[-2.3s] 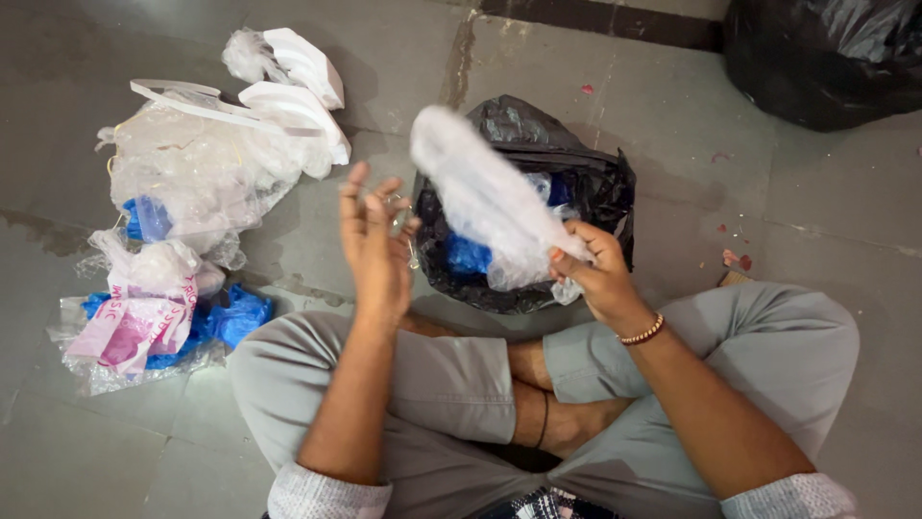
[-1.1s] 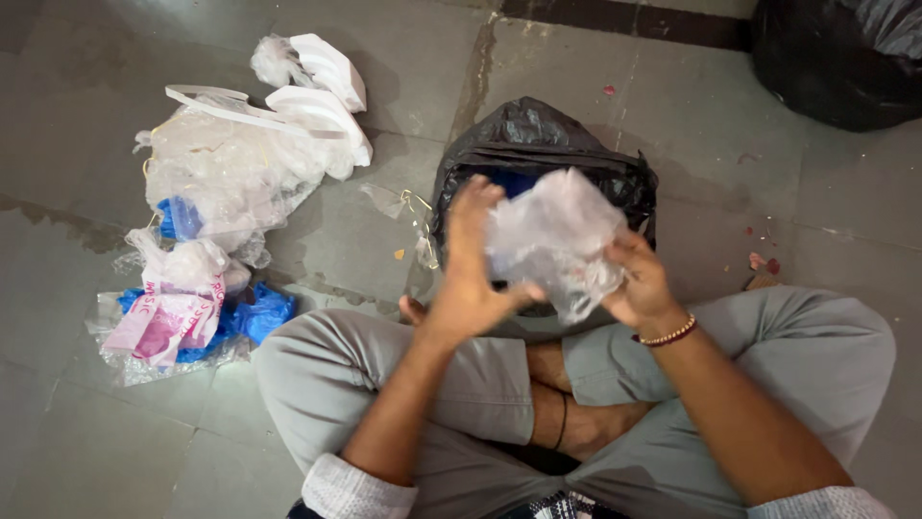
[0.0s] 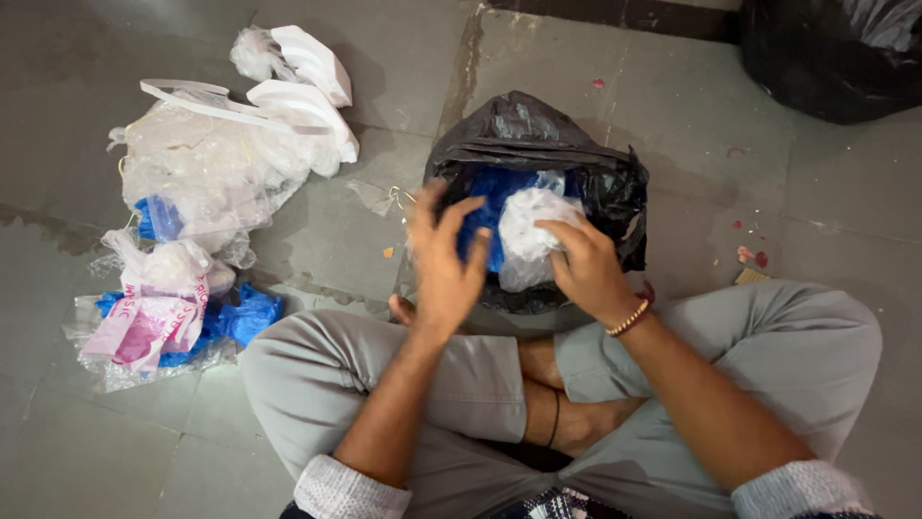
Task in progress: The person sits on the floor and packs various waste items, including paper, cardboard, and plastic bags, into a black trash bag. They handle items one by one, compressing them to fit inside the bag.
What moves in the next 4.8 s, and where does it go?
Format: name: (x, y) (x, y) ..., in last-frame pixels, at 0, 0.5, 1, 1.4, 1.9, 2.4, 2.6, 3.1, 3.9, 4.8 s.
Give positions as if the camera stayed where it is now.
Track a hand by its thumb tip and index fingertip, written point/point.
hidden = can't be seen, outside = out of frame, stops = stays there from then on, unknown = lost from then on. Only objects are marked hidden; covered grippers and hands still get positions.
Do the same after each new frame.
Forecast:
small white plastic bag: (177, 265) (177, 265) (177, 265) (177, 265) (194, 252) (436, 237) (523, 258) (536, 217) (526, 266) (518, 255)
black trash bag: (537, 199) (567, 203) (548, 201) stops
left hand: (486, 237)/(480, 204) (466, 231)/(462, 198) (439, 222)/(439, 192) (238, 244)/(217, 223) (232, 275)/(216, 263) (433, 240)/(399, 199) (524, 245)/(510, 226) (450, 206)/(461, 242) (515, 267)/(510, 263) (518, 268)/(514, 222)
right hand: (550, 250)/(536, 224) (533, 255)/(553, 225) (534, 242)/(549, 203) (541, 227)/(546, 203) (558, 251)/(553, 229) (542, 260)/(543, 219) (530, 280)/(538, 231) (618, 212)/(617, 209) (511, 292)/(525, 229) (531, 295)/(522, 239)

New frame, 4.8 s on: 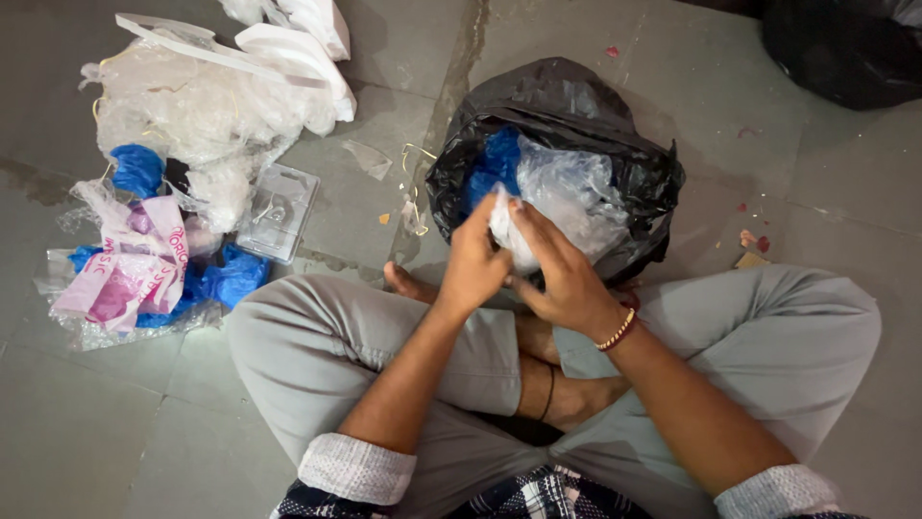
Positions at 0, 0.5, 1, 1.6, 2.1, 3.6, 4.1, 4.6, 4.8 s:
small white plastic bag: (511, 231) (492, 189) (526, 154) (510, 181) (510, 181) hidden hidden hidden hidden
small piece of bubble wrap: (220, 190) (220, 190) (220, 190) (220, 190) (226, 164) (537, 233) (531, 238) (578, 184) (577, 190)
black trash bag: (555, 170) (550, 175) (545, 169) (537, 176) stops
left hand: (508, 245)/(506, 197) (467, 220)/(460, 202) (431, 199)/(435, 159) (266, 152)/(237, 130) (240, 182)/(233, 170) (504, 229)/(504, 222) (490, 218)/(508, 213) (467, 210)/(475, 185) (427, 196)/(435, 187)
right hand: (521, 272)/(516, 214) (514, 201)/(491, 169) (491, 220)/(493, 164) (573, 222)/(564, 200) (552, 235)/(543, 217) (575, 221)/(571, 234) (576, 227)/(580, 237) (674, 185)/(666, 188) (672, 185)/(663, 188)

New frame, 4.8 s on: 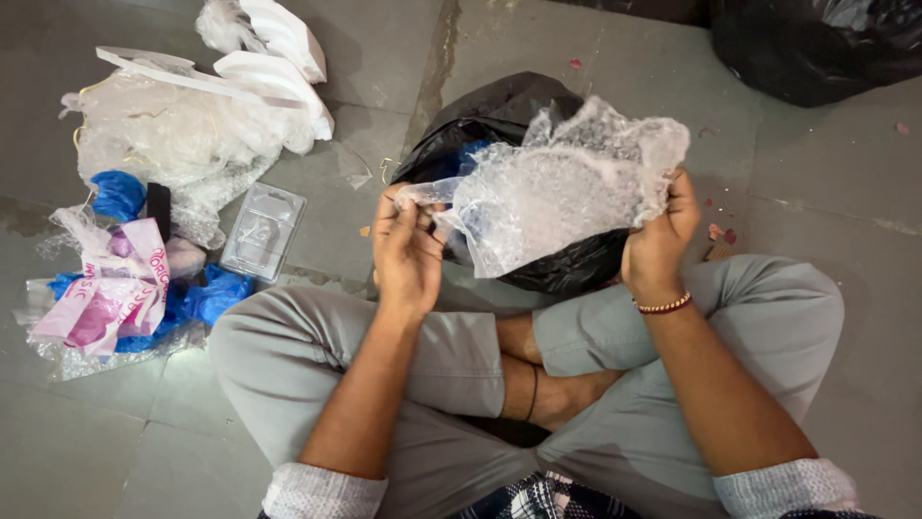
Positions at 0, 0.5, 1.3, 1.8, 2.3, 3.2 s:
small piece of bubble wrap: (559, 187) (524, 247) (526, 214) (494, 175) (521, 187) (494, 179)
black trash bag: (519, 180) (519, 180) (519, 180) (535, 176) (538, 177) (535, 167)
left hand: (409, 202)/(417, 192) (526, 262)/(483, 173) (494, 254)/(501, 206) (457, 235)/(440, 181) (451, 242)/(443, 171) (447, 232)/(412, 145)
right hand: (654, 177)/(645, 180) (596, 216)/(601, 207) (559, 236)/(563, 211) (517, 227)/(494, 195) (508, 185)/(522, 146) (511, 172)/(516, 120)

